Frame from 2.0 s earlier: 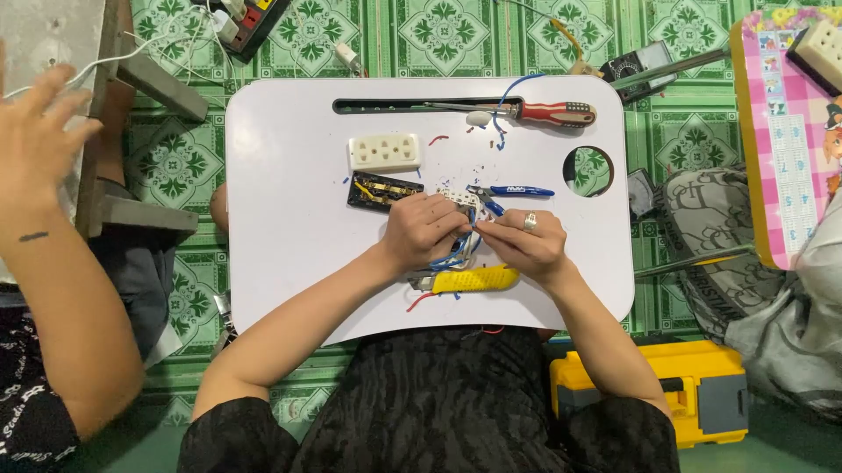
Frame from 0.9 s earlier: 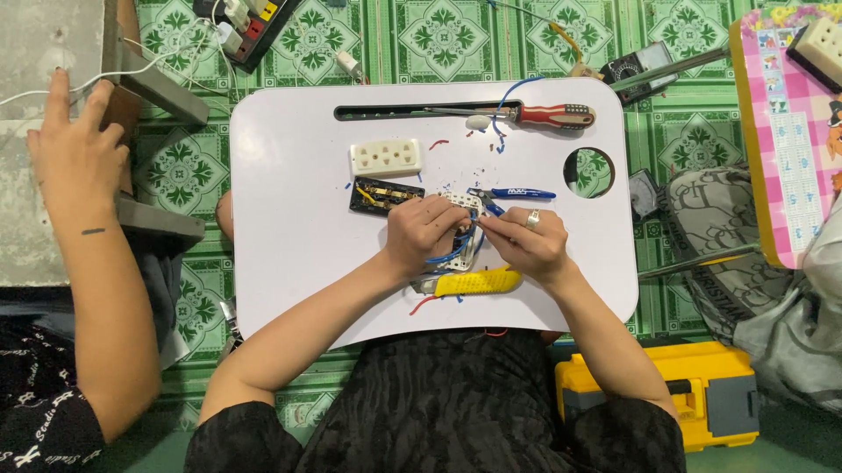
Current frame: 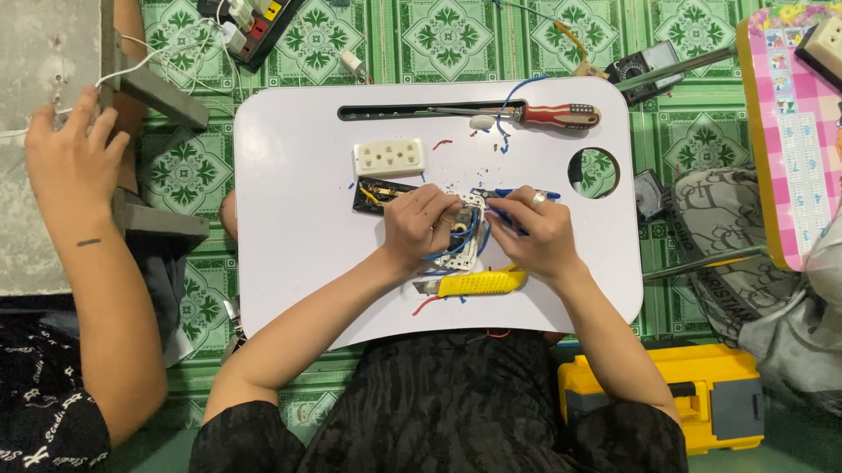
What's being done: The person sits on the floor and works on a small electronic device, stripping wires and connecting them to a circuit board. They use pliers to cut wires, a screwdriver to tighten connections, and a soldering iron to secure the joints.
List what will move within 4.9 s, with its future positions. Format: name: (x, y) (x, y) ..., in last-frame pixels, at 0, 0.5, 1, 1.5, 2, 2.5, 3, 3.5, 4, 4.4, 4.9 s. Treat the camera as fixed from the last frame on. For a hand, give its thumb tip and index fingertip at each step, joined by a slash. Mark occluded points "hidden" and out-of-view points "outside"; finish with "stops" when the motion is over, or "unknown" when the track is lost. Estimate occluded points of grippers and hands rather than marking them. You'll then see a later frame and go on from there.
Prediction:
white socket with blue wires: (462, 236) (461, 239) (458, 242) (458, 242) (456, 246) (453, 247) (451, 255) stops
left hand: (463, 201)/(458, 209) (473, 215)/(475, 217) (458, 197)/(468, 190) (454, 199)/(456, 195) stops
right hand: (491, 212)/(490, 206) (484, 221)/(482, 216) (476, 203)/(473, 194) (460, 201)/(456, 195) (461, 199)/(458, 198) (462, 198)/(462, 198) (465, 202)/(464, 200) (464, 207)/(461, 203) (460, 208)/(462, 201) (459, 203)/(456, 199) (464, 204)/(464, 201)

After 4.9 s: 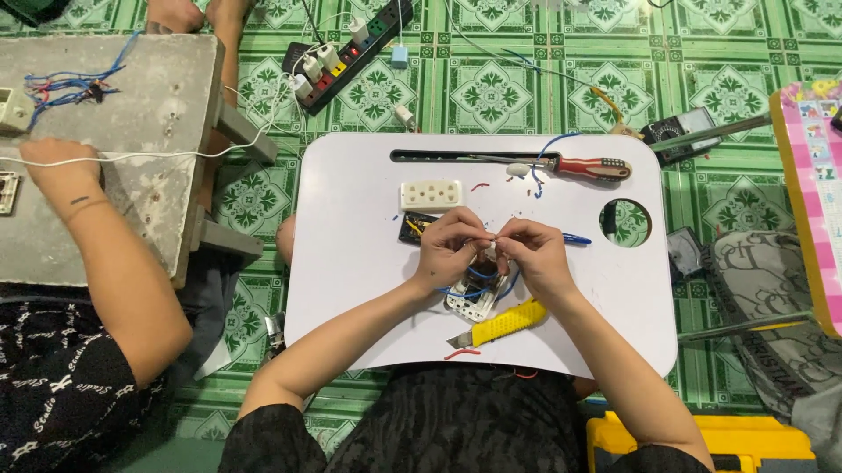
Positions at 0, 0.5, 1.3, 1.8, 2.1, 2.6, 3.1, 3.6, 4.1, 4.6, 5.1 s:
left hand: (490, 237)/(490, 236) (496, 241)/(497, 240) (500, 240)/(499, 240) (497, 236)/(494, 238) (497, 239)/(497, 240) (502, 252)/(503, 252) (493, 241)/(494, 241) (491, 236)/(496, 239) (490, 237)/(493, 239) (503, 243)/(503, 247) (502, 241)/(502, 241)
right hand: (496, 242)/(496, 238) (499, 244)/(499, 241) (498, 245)/(503, 238) (497, 242)/(500, 233) (495, 245)/(500, 239) (500, 251)/(507, 250) (498, 247)/(502, 244) (499, 250)/(498, 249) (497, 252)/(497, 245) (505, 256)/(506, 254) (506, 248)/(504, 242)

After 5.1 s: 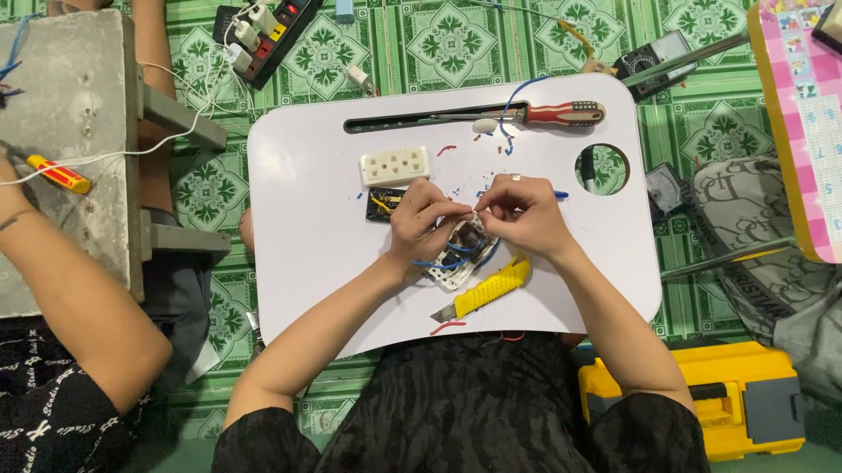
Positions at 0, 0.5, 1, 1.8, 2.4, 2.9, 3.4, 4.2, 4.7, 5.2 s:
right hand: (478, 214)/(476, 208) (474, 205)/(479, 205) (473, 207)/(481, 208) (476, 198)/(475, 185) (475, 201)/(472, 195) (469, 206)/(468, 196) (468, 200)/(467, 195) (479, 202)/(476, 195) (479, 204)/(479, 198) (483, 209)/(487, 207)

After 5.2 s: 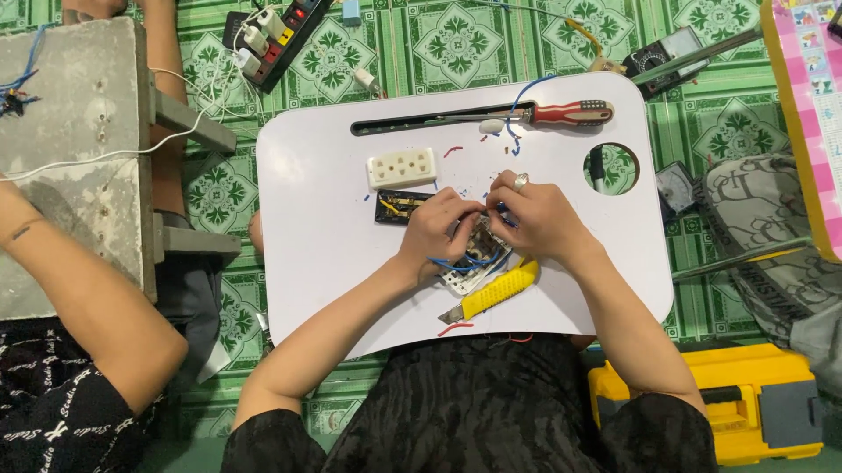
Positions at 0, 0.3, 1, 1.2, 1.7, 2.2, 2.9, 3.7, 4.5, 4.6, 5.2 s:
left hand: (476, 210)/(485, 211) (472, 203)/(479, 205) (471, 200)/(478, 204) (474, 203)/(480, 206) (472, 202)/(479, 206) (469, 198)/(476, 204) (467, 200)/(477, 205) (469, 203)/(477, 205) (480, 212)/(469, 203) (480, 210)/(468, 203) (477, 205)/(479, 204)

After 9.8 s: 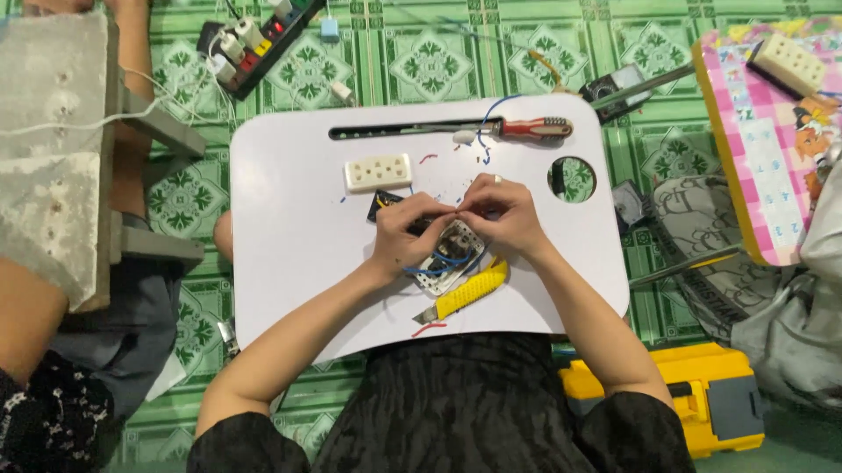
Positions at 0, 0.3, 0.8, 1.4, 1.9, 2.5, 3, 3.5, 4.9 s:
black socket base with brass contacts: (392, 210) (392, 210) (392, 210) (392, 210) (422, 216) (422, 207) (424, 204) (423, 205) (370, 165)
left hand: (456, 212)/(457, 211) (453, 213)/(458, 210) (444, 207)/(442, 203) (451, 217)/(449, 212) (442, 236)/(435, 207) (445, 222)/(440, 194) (452, 223)/(437, 195) (452, 220)/(445, 197) (400, 167)/(379, 135)
right hand: (457, 215)/(460, 209) (459, 211)/(460, 208) (472, 258)/(466, 221) (450, 216)/(459, 207) (459, 211)/(477, 185) (465, 230)/(467, 209) (459, 232)/(457, 217) (462, 223)/(460, 214) (457, 268)/(451, 260)

